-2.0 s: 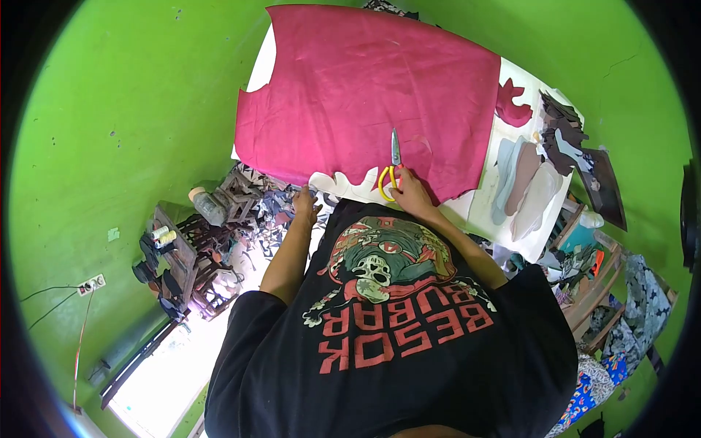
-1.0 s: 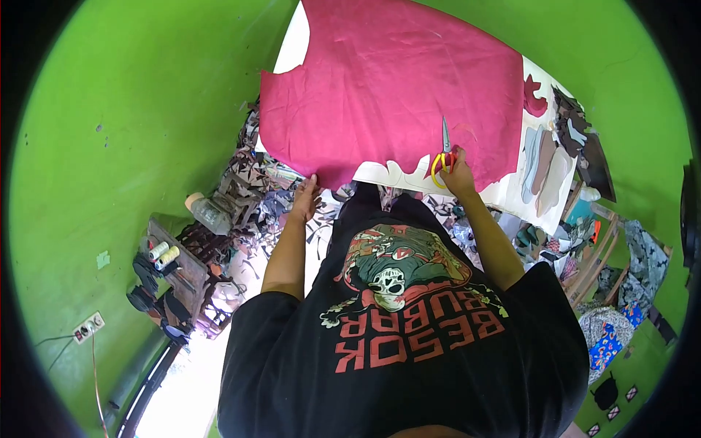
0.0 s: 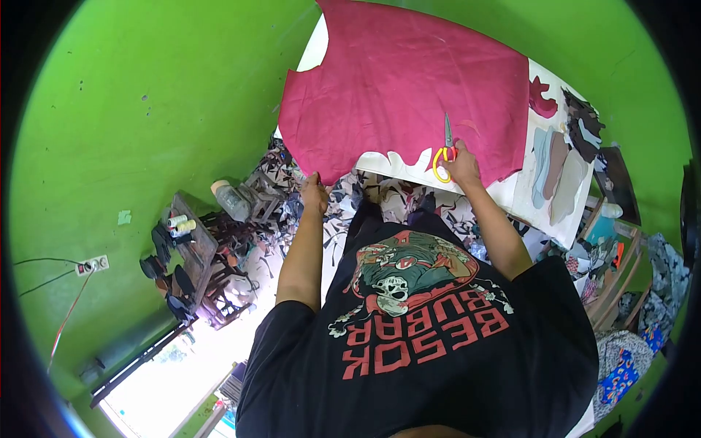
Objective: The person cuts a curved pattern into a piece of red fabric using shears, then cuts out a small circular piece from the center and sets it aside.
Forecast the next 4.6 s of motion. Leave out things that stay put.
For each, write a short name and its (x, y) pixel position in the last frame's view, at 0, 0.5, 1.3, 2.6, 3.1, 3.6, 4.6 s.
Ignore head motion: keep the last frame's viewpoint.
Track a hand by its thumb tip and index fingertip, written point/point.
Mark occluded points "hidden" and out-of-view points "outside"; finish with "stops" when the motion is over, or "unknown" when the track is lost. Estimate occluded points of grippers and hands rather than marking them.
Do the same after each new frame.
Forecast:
yellow and orange handled shears: (448, 148) (462, 148) (358, 195) (357, 172) (361, 174) (360, 173) (361, 168)
large red fabric sheet: (407, 88) (399, 92) (398, 88) (389, 96) (390, 93) (388, 94) (383, 96)
left hand: (314, 171)/(315, 171) (324, 169)/(335, 168) (334, 164)/(341, 167) stops
right hand: (443, 162)/(458, 146) (448, 158)/(463, 150) (349, 193)/(359, 196) (355, 175)/(360, 181) (360, 176)/(361, 181) (358, 176)/(357, 177) (361, 173)/(364, 176)

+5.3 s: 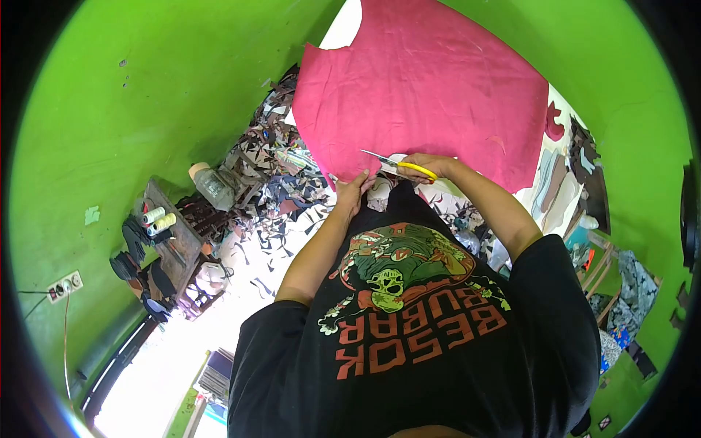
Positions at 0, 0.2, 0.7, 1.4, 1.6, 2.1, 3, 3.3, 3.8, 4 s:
left hand: (368, 170)/(362, 167) (367, 171)/(364, 170) (367, 171)/(363, 168) (359, 162)/(346, 157) (361, 164)/(344, 158) (364, 167)/(346, 160) (354, 167)/(335, 160) stops
right hand: (397, 170)/(405, 177) (398, 170)/(408, 175) (399, 162)/(398, 171) (401, 167)/(396, 169) (399, 169)/(393, 169) stops

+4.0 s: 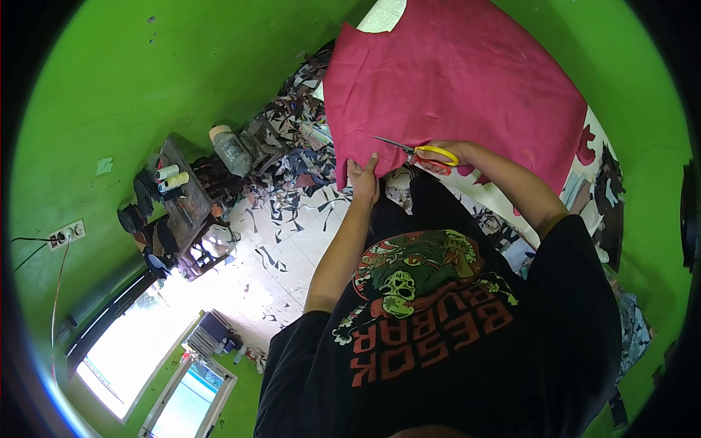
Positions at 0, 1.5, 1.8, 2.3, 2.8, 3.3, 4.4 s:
yellow and orange handled shears: (414, 151) (412, 148) (437, 147) (450, 137) (414, 143) (409, 145) (399, 142)
right hand: (416, 151)/(415, 167) (414, 152)/(418, 164) (440, 155)/(443, 163) (455, 142)/(455, 152) (417, 145)/(426, 159) (411, 148)/(424, 159) (401, 146)/(414, 154)

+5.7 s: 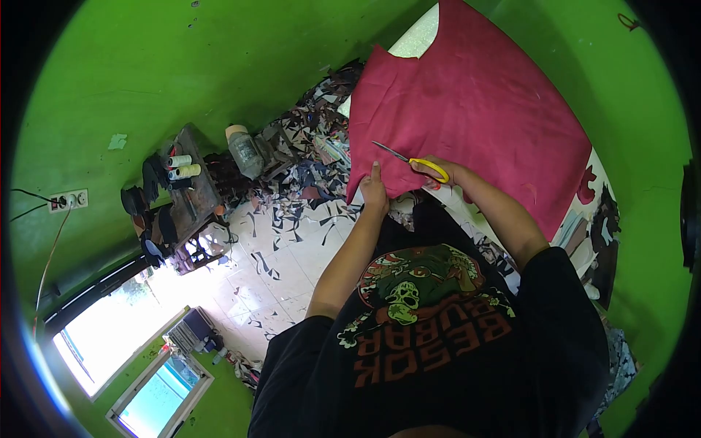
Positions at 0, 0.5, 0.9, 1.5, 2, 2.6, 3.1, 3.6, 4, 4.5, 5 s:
yellow and orange handled shears: (409, 161) (406, 158) (403, 155) (418, 164) (450, 175) (459, 163) (439, 163) (418, 186) (390, 212) (413, 215) (418, 230)
large red fabric sheet: (472, 109) (471, 111) (470, 110) (471, 114) (476, 120) (480, 124) (484, 124) (490, 128) stops
small rounded red fabric piece: hidden hidden hidden hidden hidden hidden hidden (365, 157) (364, 154) (415, 163) (440, 165)
left hand: (375, 162)/(382, 162) (375, 161)/(384, 162) (374, 161)/(383, 162) (372, 161)/(387, 159) (395, 165)/(404, 164) (373, 171)/(367, 174) (404, 183)/(392, 138) (357, 156)/(369, 154) (349, 153)/(361, 149) (413, 165)/(404, 167) (446, 166)/(442, 163)
right hand: (411, 163)/(422, 173) (408, 159)/(421, 173) (404, 157)/(416, 167) (417, 177)/(416, 171) (438, 187)/(442, 179) (439, 169)/(453, 163) (422, 167)/(437, 157) (408, 185)/(406, 193) (390, 212)/(379, 219) (402, 219)/(410, 218) (405, 233)/(416, 232)

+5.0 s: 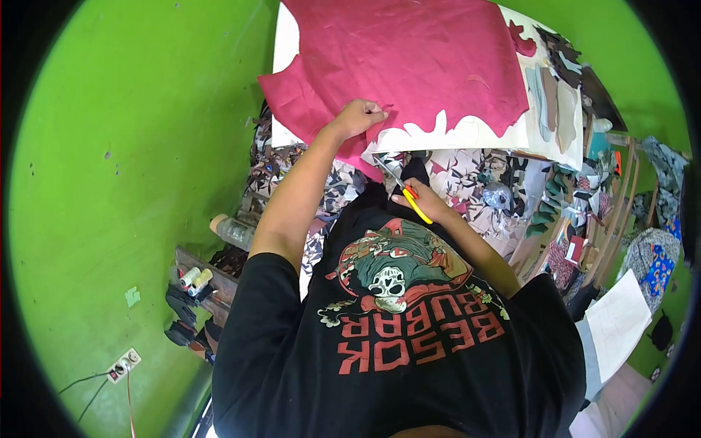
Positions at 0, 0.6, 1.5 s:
yellow and orange handled shears: (403, 188) (398, 175) (398, 163)
left hand: (383, 119)/(380, 120) (373, 120)/(396, 115) (388, 115)/(408, 112)
right hand: (393, 200)/(405, 192) (390, 186)/(401, 188) (393, 170)/(396, 177)

